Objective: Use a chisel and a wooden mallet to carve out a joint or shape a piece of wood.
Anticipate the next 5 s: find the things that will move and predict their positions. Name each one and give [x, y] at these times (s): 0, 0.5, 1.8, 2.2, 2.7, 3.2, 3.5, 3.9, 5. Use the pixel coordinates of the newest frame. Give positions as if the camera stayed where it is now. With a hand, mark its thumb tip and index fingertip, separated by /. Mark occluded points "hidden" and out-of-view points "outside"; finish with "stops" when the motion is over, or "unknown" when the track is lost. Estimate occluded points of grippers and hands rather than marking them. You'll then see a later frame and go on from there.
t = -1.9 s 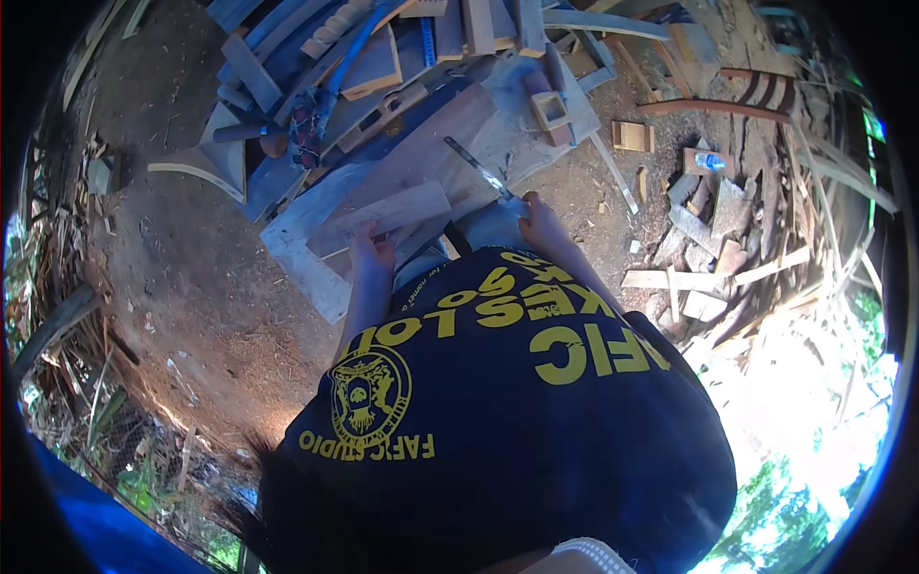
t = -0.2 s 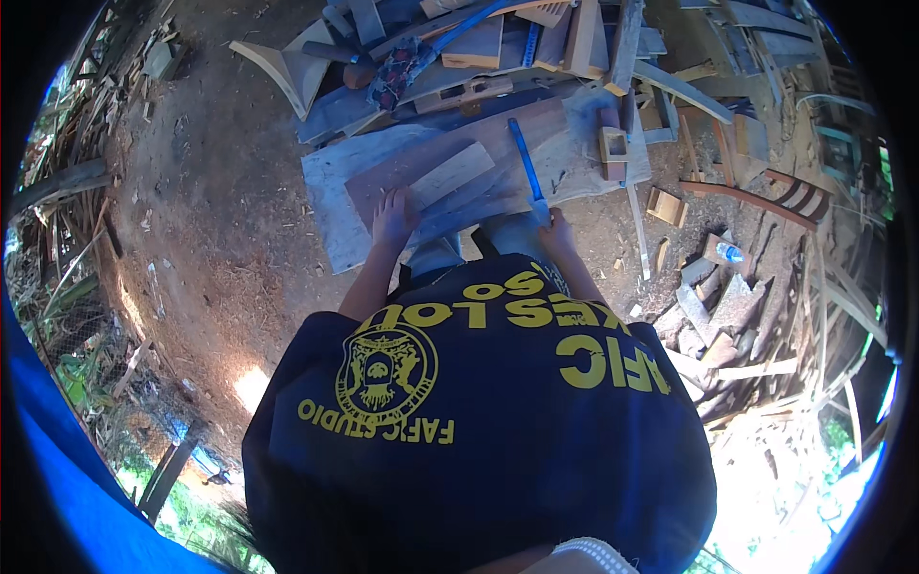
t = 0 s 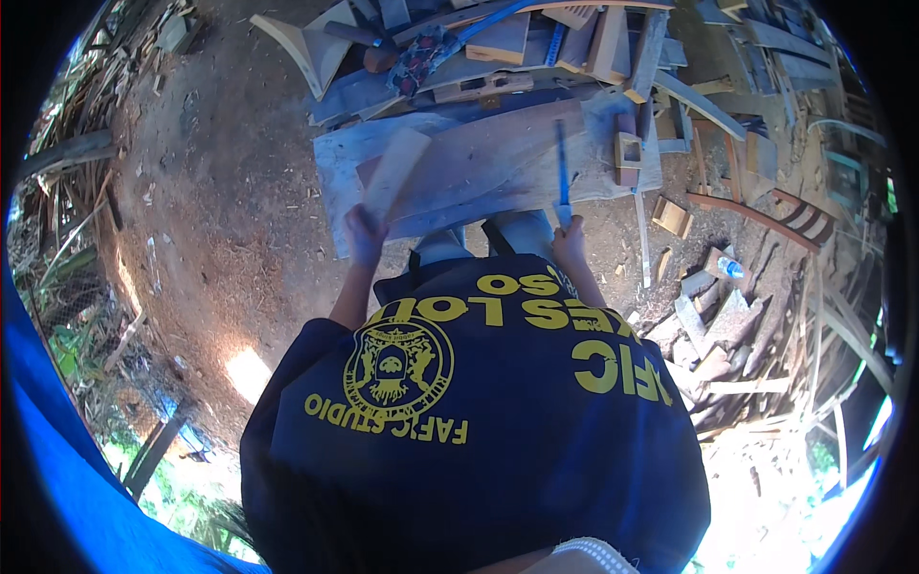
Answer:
short pale wooden plank: [393, 172] [305, 260] [314, 276] [314, 266] [316, 254] [321, 248] [314, 227] [387, 183] [570, 132]
metal try square: [561, 172] [444, 236] [442, 236] [454, 232] [444, 234] [523, 183] [584, 188] [566, 182] [593, 153]
left hand: [384, 221]/[358, 204] [328, 291]/[308, 297] [337, 309]/[317, 314] unknown
right hand: [559, 230]/[571, 219] [474, 249]/[467, 235] [458, 252]/[455, 237] [465, 250]/[463, 241] [462, 254]/[458, 244] [499, 230]/[509, 224] [550, 225]/[556, 225] [552, 227]/[559, 226] [572, 188]/[582, 190]

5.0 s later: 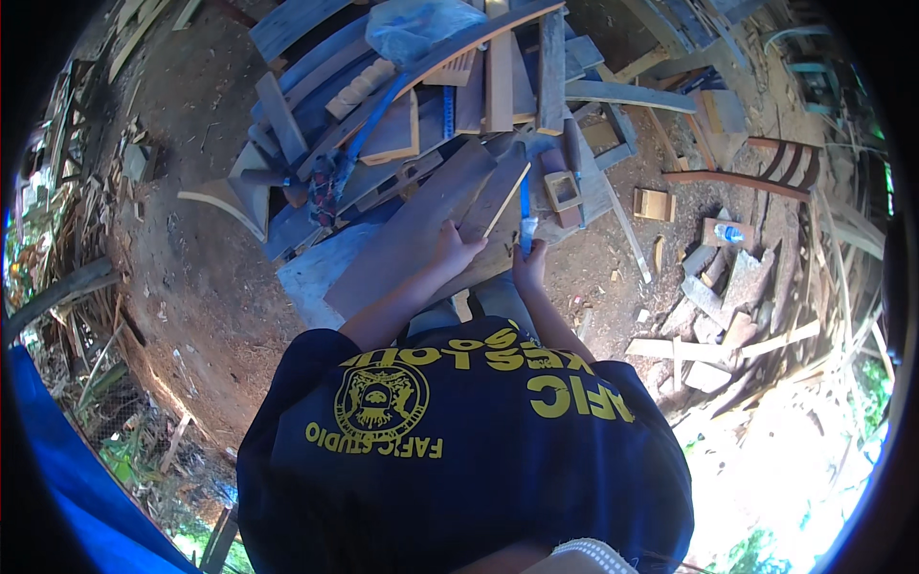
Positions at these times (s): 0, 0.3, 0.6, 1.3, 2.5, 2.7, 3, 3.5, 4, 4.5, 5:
short pale wooden plank: [494, 195] [519, 177] stops
metal try square: [526, 205] [514, 247] stops
small square wooden frame: [561, 189] [561, 189] [563, 192] [478, 206] [425, 248] stops
wooden-handled chisel: [573, 149] [573, 149] [573, 149] [573, 149] [636, 217] [556, 266] [504, 284] [588, 309] [595, 372] [534, 349] [511, 347]
left hand: [484, 239]/[458, 225] [513, 224]/[490, 208] [503, 215]/[490, 193] [476, 233]/[463, 185] [442, 255]/[427, 233] [489, 279]/[485, 259] [509, 517]/[534, 498] outside [298, 566]/[298, 550] [173, 470]/[156, 442] [159, 448]/[143, 422]
right hand: [517, 244]/[529, 242] [531, 232]/[542, 222] [553, 216]/[588, 200] [488, 215]/[488, 183] [670, 205]/[670, 192] [586, 252]/[589, 218] [512, 276]/[508, 231] [562, 273]/[579, 256] [574, 339]/[584, 331] [518, 340]/[526, 328] [501, 344]/[505, 330]

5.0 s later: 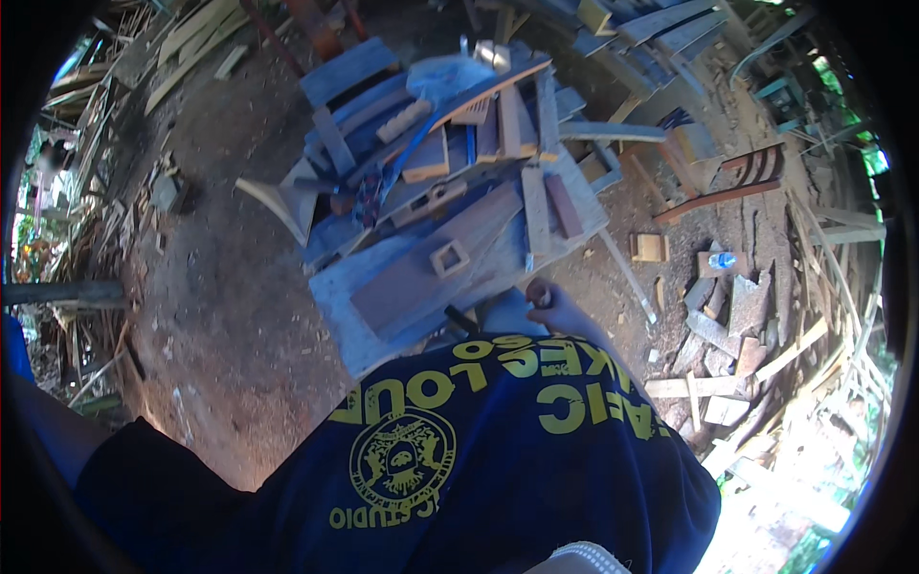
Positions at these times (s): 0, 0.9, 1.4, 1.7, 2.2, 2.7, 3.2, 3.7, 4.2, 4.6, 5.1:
wooden-handled chisel: [540, 296] [478, 234] [506, 230] [514, 220] [508, 213] [506, 213] [506, 213] [507, 212] [501, 213] [498, 217] [497, 221]
reddish-brown wooden block mallet: [563, 205] [563, 205] [563, 205] [568, 210] [570, 212] [571, 208] [570, 209] [572, 208] [576, 210] [550, 187] [612, 142]
left hand: [167, 335]/[160, 310] [497, 330]/[478, 319] [529, 224]/[523, 217] [534, 217]/[529, 211] [526, 212]/[518, 201] [525, 211]/[516, 200] [524, 212]/[516, 202] [525, 211]/[517, 200] [520, 208]/[512, 199] [519, 211]/[511, 203] [518, 215]/[507, 208]
right hand: [528, 313]/[530, 300] [491, 239]/[495, 226] [558, 188]/[555, 183] [575, 213]/[582, 203] [564, 236]/[583, 208] [566, 237]/[582, 207] [569, 236]/[582, 204] [568, 235]/[582, 204] [577, 220]/[581, 211] [564, 212]/[572, 187] [587, 191]/[588, 176]

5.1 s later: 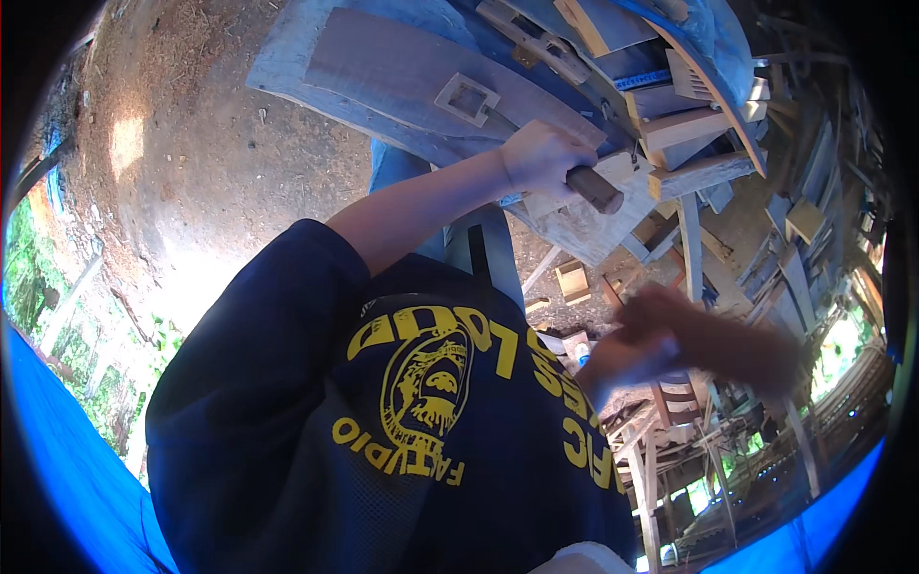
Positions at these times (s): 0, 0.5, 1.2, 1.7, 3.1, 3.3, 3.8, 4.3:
wooden-handled chisel: [560, 166] [553, 157] [562, 171] [557, 178] [548, 167] [555, 171] [551, 171] [539, 165]
reddish-brown wooden block mallet: [714, 343] [727, 416] [705, 316] [690, 301] [595, 229] [731, 458] [609, 248] [680, 270]
left hand: [576, 185]/[583, 169] [568, 178]/[573, 163] [575, 193]/[578, 178] [567, 199]/[573, 184] [566, 193]/[569, 180] [569, 195]/[572, 183] [572, 198]/[569, 187] [557, 190]/[560, 176]
right hand: [644, 305]/[660, 285] [711, 394]/[734, 359] [672, 308]/[681, 283] [650, 295]/[690, 278] [608, 280]/[667, 328] [635, 299]/[670, 331] [620, 285]/[646, 289] [634, 285]/[668, 278]

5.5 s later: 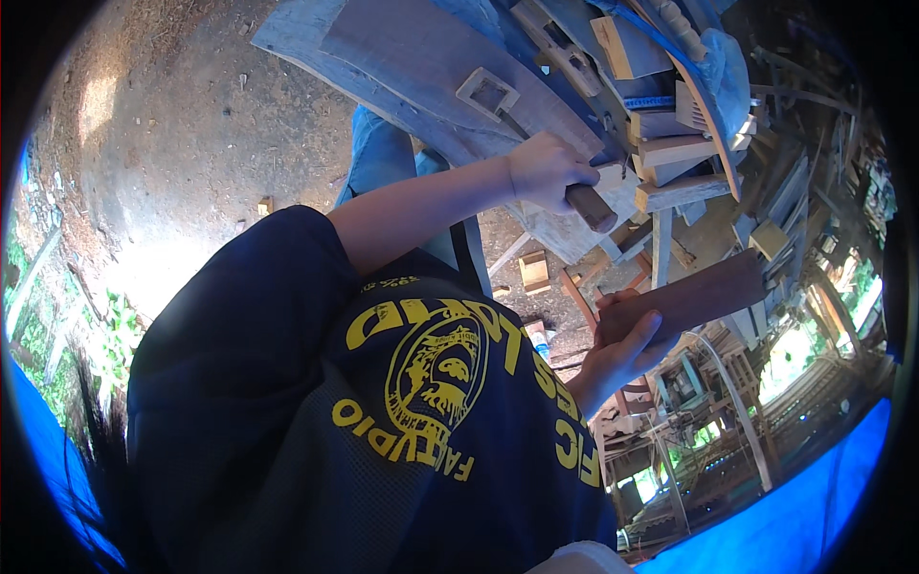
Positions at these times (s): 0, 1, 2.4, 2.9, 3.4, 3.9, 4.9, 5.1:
wooden-handled chisel: [561, 175] [568, 173] [562, 164] [575, 163] [575, 160] [571, 160] [573, 181] [568, 171]
reddish-brown wooden block mallet: [685, 303] [687, 293] [650, 259] [710, 350] [705, 339] [702, 327] stops
left hand: [575, 204]/[581, 188] [582, 196]/[590, 179] [579, 181]/[581, 167] [593, 186]/[598, 169] [597, 179]/[604, 163] [589, 180]/[589, 161] [588, 203]/[594, 188] [583, 194]/[589, 178]
right hand: [652, 309]/[670, 299] [656, 302]/[675, 288] [618, 273]/[649, 274] [683, 346]/[706, 327] [678, 335]/[700, 317] [665, 324]/[699, 308] [685, 331]/[707, 309] [677, 325]/[703, 305]

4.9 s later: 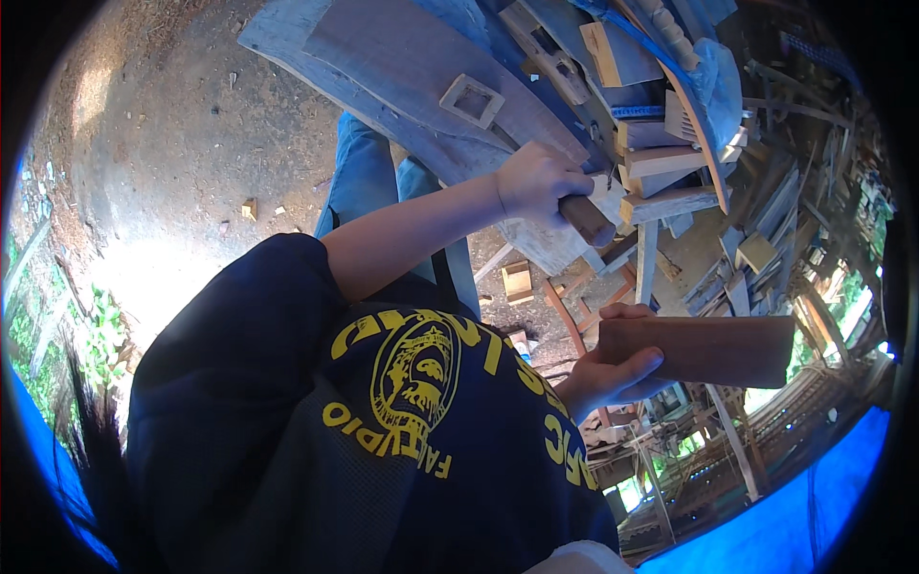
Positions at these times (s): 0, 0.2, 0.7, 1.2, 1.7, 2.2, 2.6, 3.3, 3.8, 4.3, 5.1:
wooden-handled chisel: [554, 191] [550, 180] [550, 182] [554, 178] [547, 179] [551, 174] [550, 172] [561, 174] [562, 173] [561, 175] [492, 164]
reddish-brown wooden block mallet: [696, 350] [692, 345] [690, 340] [697, 338] [671, 295] [699, 424] [688, 408] [692, 349] [687, 325] [714, 370] [632, 242]
left hand: [570, 214]/[577, 198] [565, 204]/[572, 188] [563, 204]/[572, 188] [566, 199]/[576, 183] [564, 199]/[571, 184] [564, 194]/[573, 180] [568, 192]/[573, 178] [576, 199]/[590, 184] [576, 199]/[589, 184] [575, 199]/[588, 185] [518, 183]/[516, 171]
right hand: [668, 350]/[692, 326] [660, 344]/[688, 322] [658, 338]/[686, 321] [657, 342]/[684, 318] [616, 322]/[638, 299] [571, 293]/[595, 253] [624, 301]/[651, 283] [656, 350]/[693, 334] [653, 329]/[691, 314] [684, 371]/[717, 347] [595, 269]/[626, 255]

